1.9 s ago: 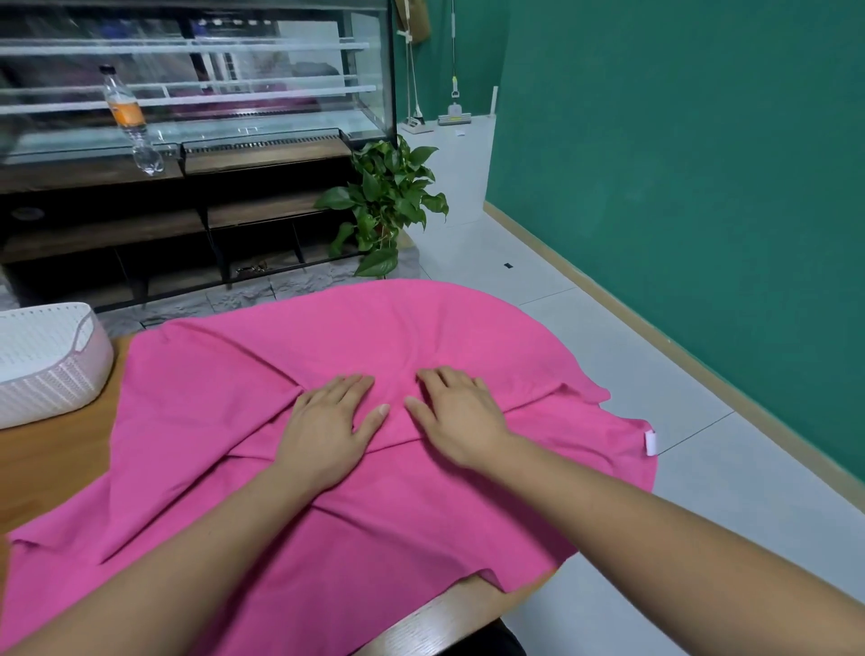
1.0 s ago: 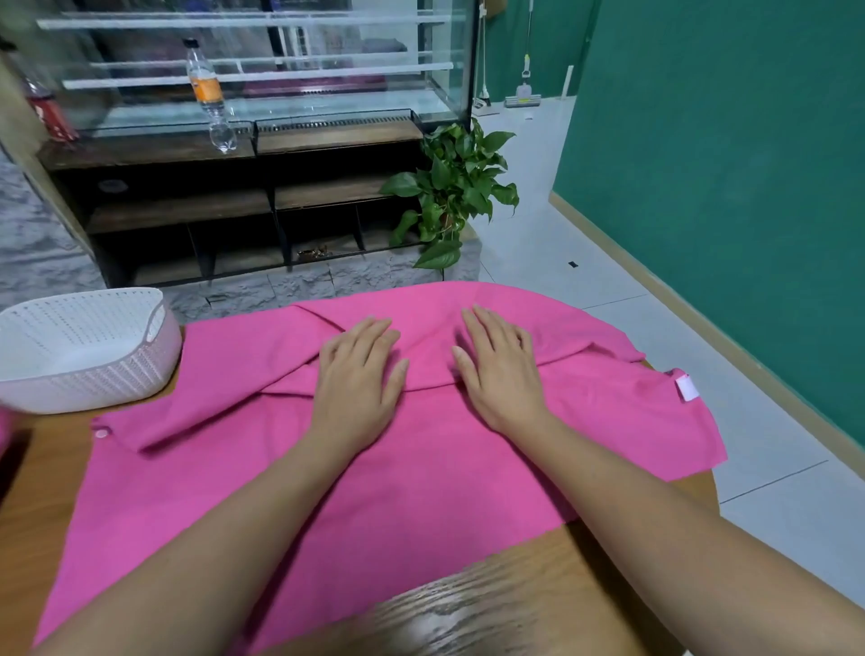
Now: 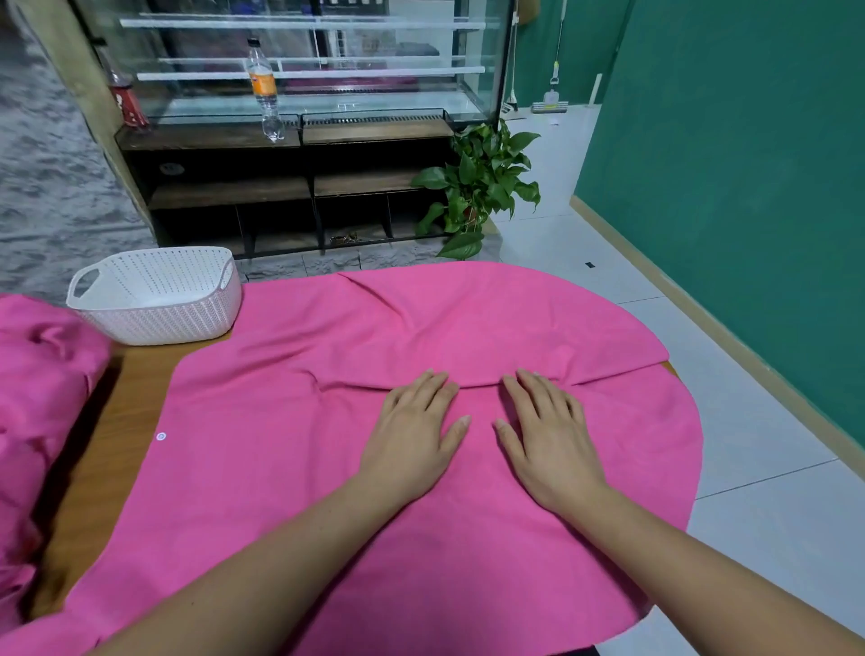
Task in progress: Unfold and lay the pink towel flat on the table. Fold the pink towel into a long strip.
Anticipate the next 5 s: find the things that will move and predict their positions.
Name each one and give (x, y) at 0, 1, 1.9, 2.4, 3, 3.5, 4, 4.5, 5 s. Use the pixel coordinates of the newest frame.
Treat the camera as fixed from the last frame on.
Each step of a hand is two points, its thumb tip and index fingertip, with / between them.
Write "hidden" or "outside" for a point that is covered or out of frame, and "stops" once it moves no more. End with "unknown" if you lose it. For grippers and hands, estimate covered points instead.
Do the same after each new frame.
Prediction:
pink towel with white snap: (432, 433) (437, 381) (441, 382) (395, 378) (404, 376) (409, 376) (408, 380) (410, 393) (416, 411)
white plastic basket: (160, 295) (160, 295) (160, 295) (132, 286) (84, 285) (98, 293) stops
left hand: (464, 414)/(451, 380) (431, 331)/(415, 307) (336, 316)/(329, 290) (213, 282)/(218, 264) (169, 280)/(171, 269) (257, 281)/(250, 258) (254, 308)/(244, 292) (253, 340)/(245, 320) (238, 394)/(234, 371)
right hand: (504, 418)/(513, 378) (447, 326)/(459, 295) (369, 347)/(380, 316) (323, 364)/(335, 334) (323, 363)/(335, 333) (324, 362)/(336, 332) (322, 364)/(326, 333) (330, 386)/(339, 357) (332, 411)/(334, 378)

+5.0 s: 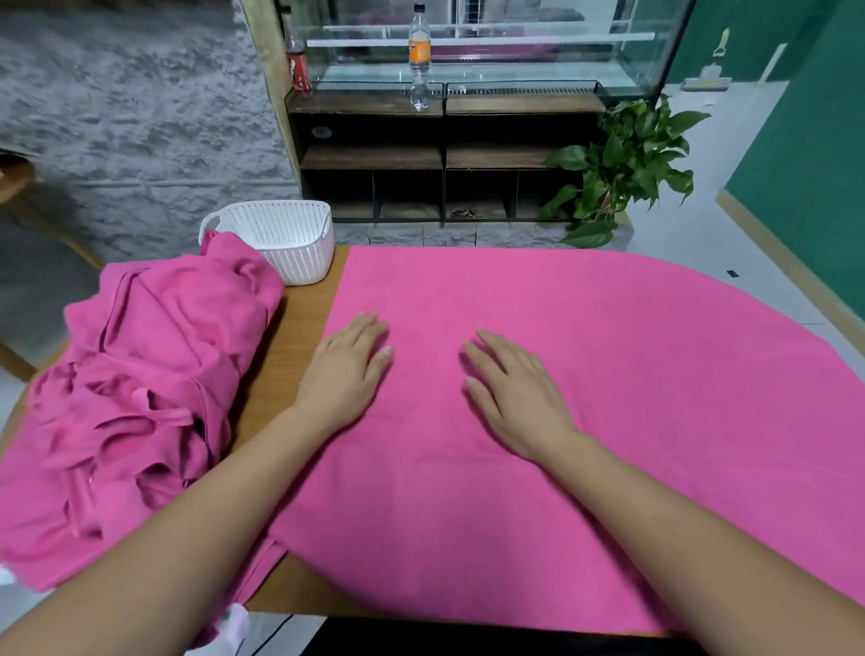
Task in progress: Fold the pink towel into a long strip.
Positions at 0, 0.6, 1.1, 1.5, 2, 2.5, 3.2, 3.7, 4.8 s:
pink towel with white snap: (554, 399) (559, 424) (545, 437) (548, 437) (560, 431) (577, 412) (583, 372) (572, 376) (561, 310)
left hand: (387, 348)/(381, 326) (401, 490)/(402, 441) (430, 637)/(418, 557) (319, 536)/(340, 518) (236, 504)/(294, 480) (457, 493)/(444, 492) (411, 409)/(388, 431) (402, 389)/(362, 413) (406, 329)/(399, 314)
right hand: (472, 382)/(473, 350) (468, 556)/(463, 476) (437, 577)/(438, 568) (448, 566)/(449, 566) (474, 542)/(478, 539) (463, 481)/(470, 481) (666, 452)/(643, 438) (654, 396)/(665, 418) (601, 353)/(586, 332)

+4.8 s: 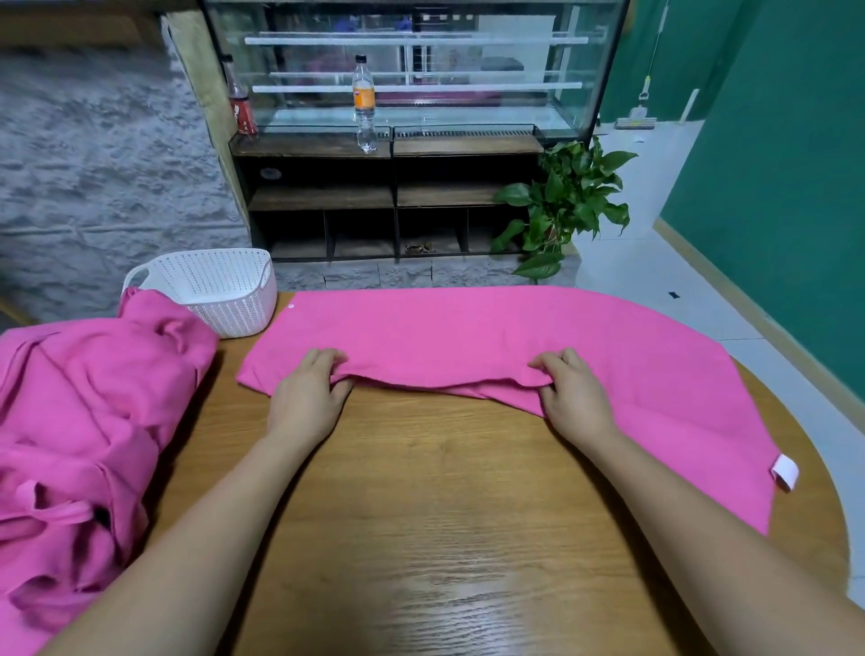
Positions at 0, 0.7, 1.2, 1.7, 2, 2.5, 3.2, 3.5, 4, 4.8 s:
pink towel with white snap: (507, 352) (499, 397) (493, 383) (504, 457) (501, 462) (497, 404) (508, 484) (503, 466) (498, 448) (505, 485)
left hand: (351, 380)/(344, 365) (356, 400)/(313, 422) (362, 382)/(352, 355) (344, 490)/(349, 441) (331, 474)/(348, 434) (341, 391)/(343, 364) (323, 499)/(333, 451) (323, 435)/(334, 398) (337, 408)/(344, 376) (312, 484)/(330, 434)
right hand: (549, 392)/(533, 372) (563, 409)/(563, 413) (531, 382)/(525, 355) (580, 500)/(560, 448) (586, 487)/(568, 429) (535, 390)/(531, 359) (579, 514)/(566, 458) (573, 446)/(561, 402) (549, 408)/(538, 374) (584, 476)/(568, 428)

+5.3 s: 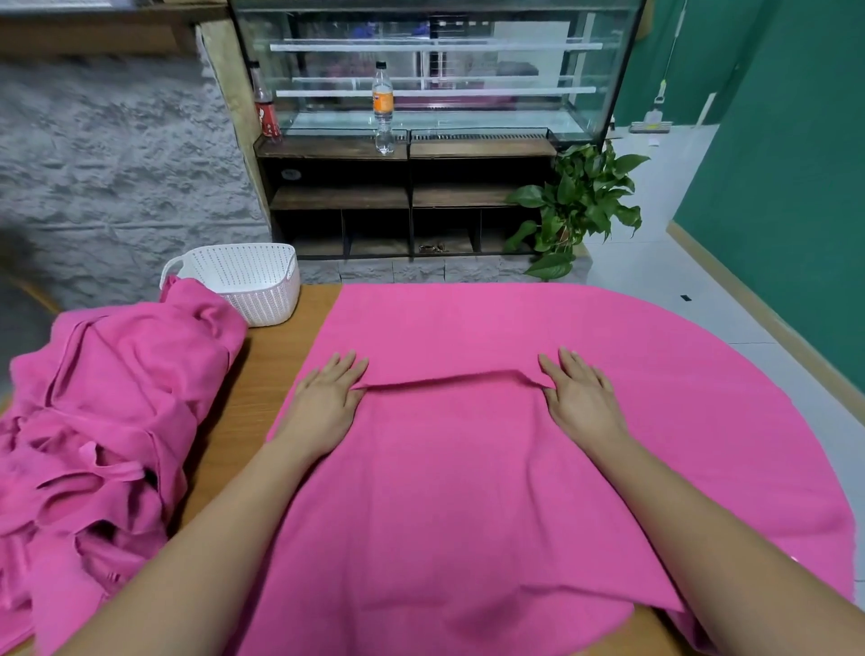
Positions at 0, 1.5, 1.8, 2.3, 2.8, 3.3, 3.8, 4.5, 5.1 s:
pink towel with white snap: (520, 446) (514, 446) (516, 458) (512, 475) (515, 458) (514, 461) (517, 475) (502, 461) (494, 420)
left hand: (359, 388)/(362, 358) (361, 387)/(364, 360) (349, 423)/(353, 392) (334, 491)/(345, 446) (342, 393)/(355, 366) (344, 414)/(357, 379) (353, 439)/(364, 406) (310, 328)/(299, 335) (341, 300)/(321, 301)
right hand: (550, 388)/(546, 355) (548, 386)/(544, 356) (554, 420)/(547, 382) (575, 498)/(562, 442) (572, 400)/(563, 356) (555, 407)/(546, 369) (576, 439)/(560, 400) (599, 326)/(606, 349) (559, 287)/(575, 304)

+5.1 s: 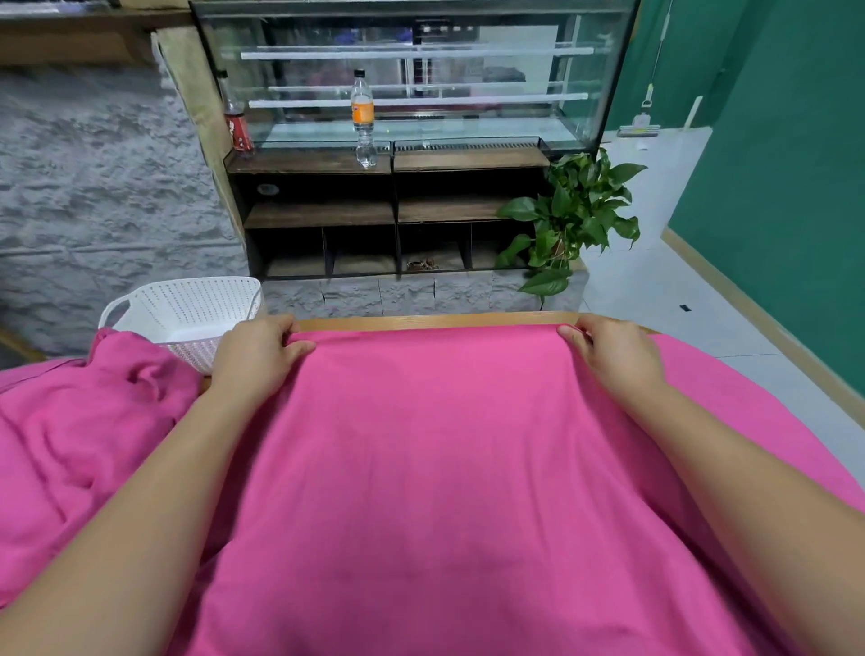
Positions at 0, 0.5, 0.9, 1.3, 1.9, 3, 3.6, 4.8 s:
pink towel with white snap: (493, 487) (489, 481) (491, 474) (484, 475) (482, 472) (473, 473) (458, 470) (421, 455)
left hand: (311, 346)/(286, 349) (281, 380)/(277, 376) (293, 350)/(294, 345) (292, 357)/(290, 352) (287, 354)/(281, 354) (268, 331)/(256, 335) (257, 379)/(267, 371) (283, 396)/(279, 395)
right hand: (563, 325)/(583, 343) (565, 351)/(588, 368) (569, 349)/(587, 366) (560, 358)/(565, 362) (572, 339)/(578, 346) (491, 334)/(494, 321) (287, 378)/(295, 377) (288, 374)/(309, 389)

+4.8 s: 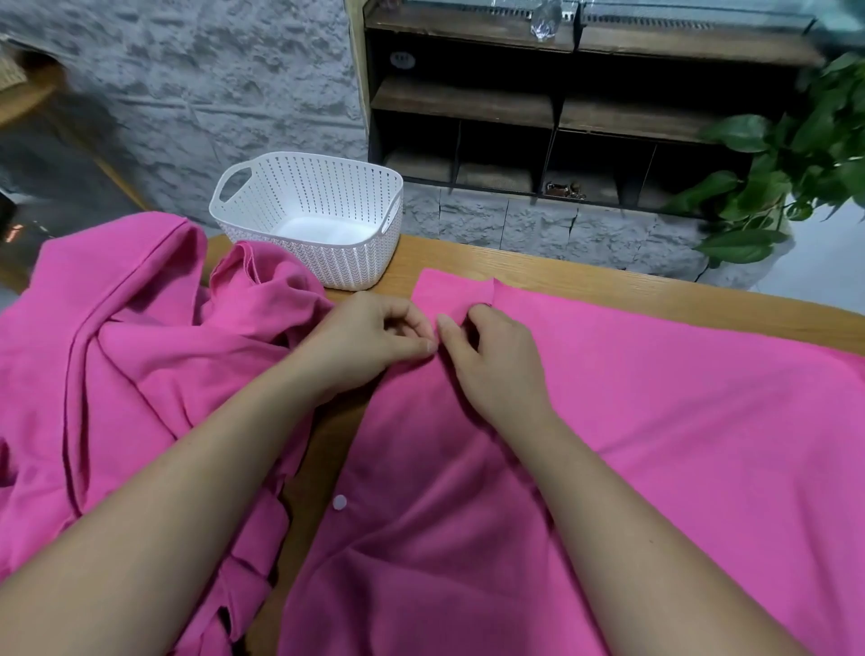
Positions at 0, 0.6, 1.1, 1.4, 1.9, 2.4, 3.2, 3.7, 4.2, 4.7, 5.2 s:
pink towel with white snap: (622, 487) (624, 481) (625, 483) (626, 484) (625, 484) (625, 484) (638, 494) (681, 533) (764, 594) (776, 590) (779, 593)
left hand: (433, 348)/(429, 345) (416, 344)/(421, 329) (417, 348)/(413, 331) (421, 334)/(400, 332) (374, 315)/(384, 285) (397, 320)/(413, 294) (431, 330)/(442, 297) (483, 331)/(487, 303) (808, 401)/(825, 358) outside outside
right hand: (442, 320)/(468, 347) (459, 319)/(489, 347) (461, 317)/(490, 344) (460, 314)/(488, 345) (448, 312)/(456, 333) (450, 324)/(440, 306) (442, 328)/(440, 307) (542, 334)/(529, 312) outside outside outside

